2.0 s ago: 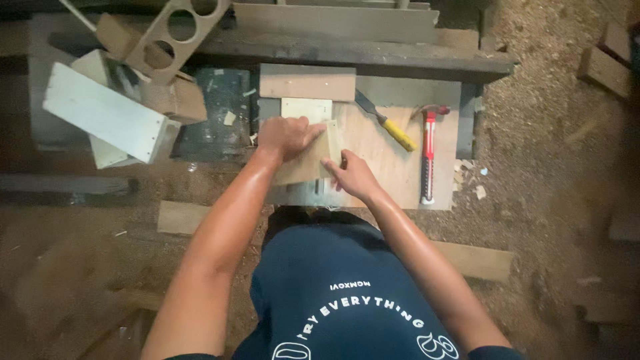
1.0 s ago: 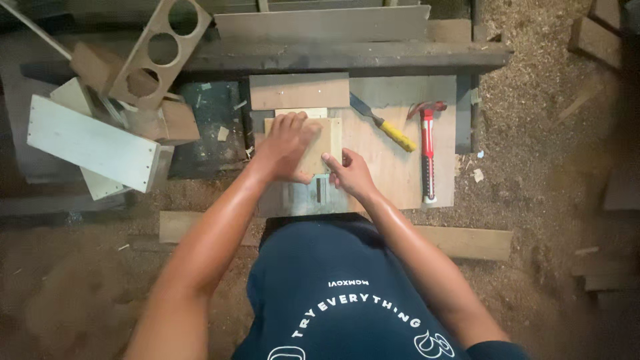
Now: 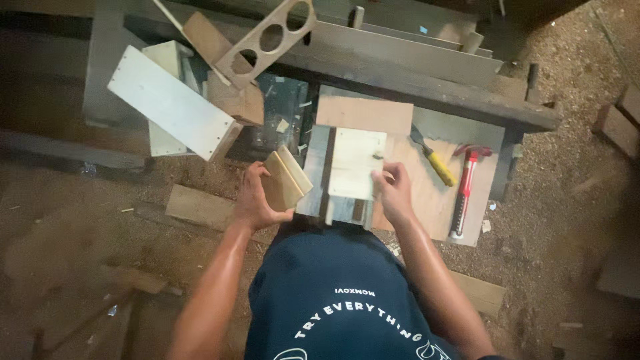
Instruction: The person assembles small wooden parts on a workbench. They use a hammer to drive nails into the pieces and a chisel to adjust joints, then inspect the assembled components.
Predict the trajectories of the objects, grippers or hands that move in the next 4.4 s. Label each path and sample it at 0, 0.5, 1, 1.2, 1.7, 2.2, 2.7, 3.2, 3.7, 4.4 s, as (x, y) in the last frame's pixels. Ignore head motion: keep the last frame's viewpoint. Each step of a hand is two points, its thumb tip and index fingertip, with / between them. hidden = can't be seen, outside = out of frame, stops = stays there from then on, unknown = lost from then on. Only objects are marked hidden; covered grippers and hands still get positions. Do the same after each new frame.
small plywood panel with edge strip: (285, 180) (312, 168) (327, 173) (329, 156) (359, 137) (345, 147) (347, 144) (360, 143) (360, 141) (356, 137)
white wooden box assembly with rails: (358, 158) (369, 51) (374, 19) (377, 40) stops
left hand: (290, 212)/(267, 171) (311, 202)/(301, 158) (324, 203)/(325, 159) (326, 188)/(336, 142) (350, 170)/(365, 117) (321, 142)/(314, 144) (320, 143)/(303, 128) (364, 119)/(354, 114) (361, 123)/(350, 122) (345, 170)/(368, 124)
right hand: (373, 172)/(378, 169) (391, 70)/(398, 68) (391, 44)/(398, 41) (408, 92)/(410, 87) (383, 169)/(388, 161) (371, 166)/(381, 152) (365, 163)/(383, 148) (367, 159)/(385, 146) (361, 170)/(377, 138) (362, 167)/(375, 137)

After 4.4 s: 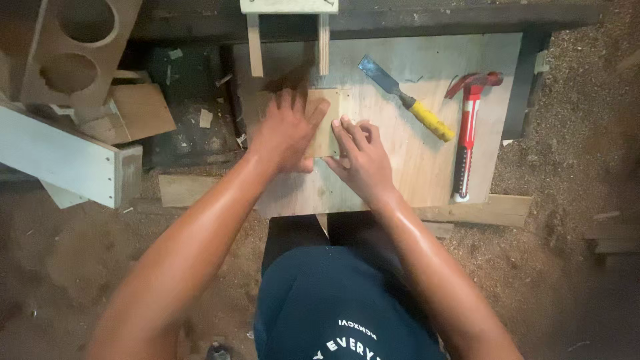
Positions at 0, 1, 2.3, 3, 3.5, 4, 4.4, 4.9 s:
small plywood panel with edge strip: (312, 124) (320, 82) (316, 88) (324, 84) (329, 91) (324, 87) stops
yellow-handled chisel: (407, 100) (407, 100) (407, 100) (407, 100) (412, 88) (395, 30) (395, 26) (390, 26)
left hand: (307, 170)/(325, 98) (310, 114)/(311, 84) (312, 128)/(307, 97) (326, 88)/(320, 63) (329, 102)/(330, 68) (334, 108)/(331, 71) stops
right hand: (328, 161)/(335, 122) (340, 110)/(345, 90) (322, 159)/(334, 126) (401, 137)/(421, 107) (429, 107)/(441, 92) (406, 17)/(423, 0) (405, 15)/(417, 4) (396, 12)/outside

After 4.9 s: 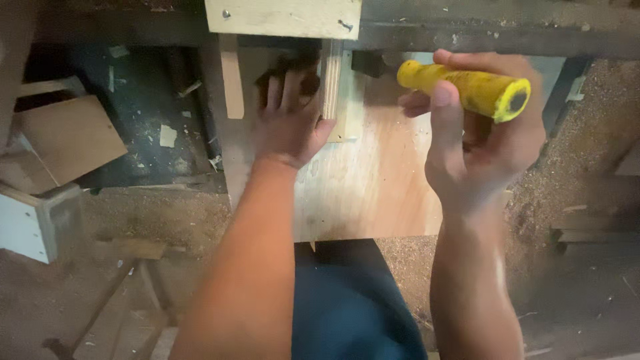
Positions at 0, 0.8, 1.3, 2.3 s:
yellow-handled chisel: (424, 77) (414, 63) (403, 67) (400, 59)
left hand: (333, 122)/(330, 76) (326, 108)/(320, 70) (326, 126)/(326, 114) (429, 111)/(436, 59)
right hand: (442, 83)/(466, 65) (438, 70)/(449, 49) (373, 63)/(391, 65) (432, 115)/(466, 88)

